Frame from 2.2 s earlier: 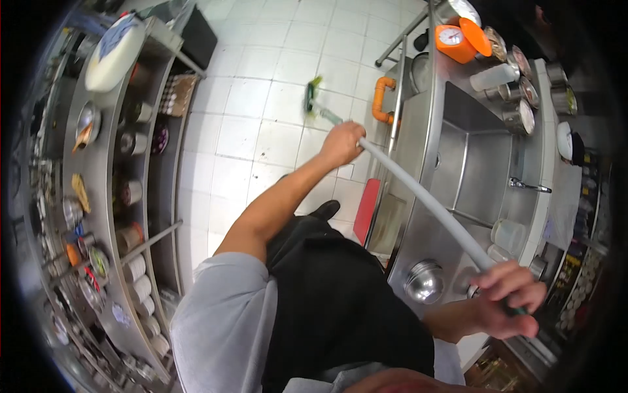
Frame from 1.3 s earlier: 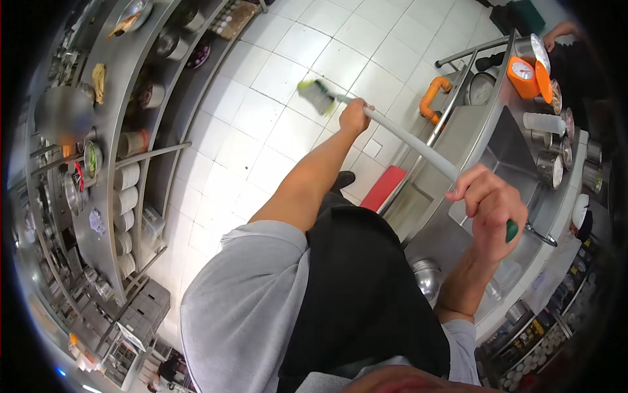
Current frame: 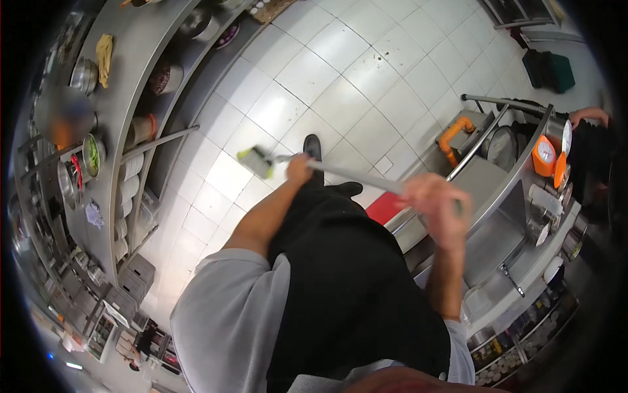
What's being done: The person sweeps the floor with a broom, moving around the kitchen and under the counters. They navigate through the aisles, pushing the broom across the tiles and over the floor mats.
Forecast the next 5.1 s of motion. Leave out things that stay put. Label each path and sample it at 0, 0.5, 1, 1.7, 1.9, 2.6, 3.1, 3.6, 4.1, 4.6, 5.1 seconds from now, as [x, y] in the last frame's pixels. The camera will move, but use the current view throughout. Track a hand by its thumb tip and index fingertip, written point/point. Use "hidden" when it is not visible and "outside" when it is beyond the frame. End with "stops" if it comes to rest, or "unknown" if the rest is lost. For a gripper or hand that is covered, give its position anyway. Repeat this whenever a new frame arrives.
grey-handled broom with green head: [324, 167] [409, 119] [388, 91] [227, 206] [196, 222] [218, 227] [207, 213] [172, 208] [229, 203] [178, 195] [232, 204]
left hand: [310, 161]/[305, 160] [404, 121]/[396, 118] [362, 97]/[360, 94] [238, 201]/[231, 200] [210, 210]/[200, 212] [255, 230]/[249, 224] [232, 215]/[225, 213] [188, 210]/[180, 206] [243, 207]/[240, 206] [189, 195]/[184, 191] [246, 214]/[244, 213]

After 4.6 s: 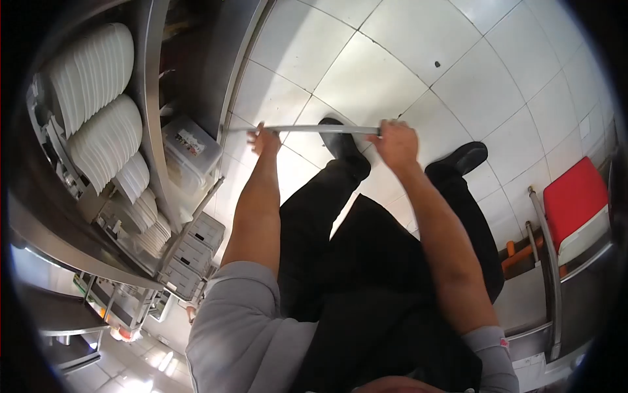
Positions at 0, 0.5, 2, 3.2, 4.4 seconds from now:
grey-handled broom with green head: [253, 129] [407, 151] [356, 88] outside outside
left hand: [279, 127]/[265, 119] [464, 188]/[459, 184] [415, 126]/[399, 108] [514, 354]/[496, 336] [418, 281]/[400, 276]
right hand: [373, 136]/[390, 133] [553, 274]/[562, 265] [494, 236]/[502, 240] unknown

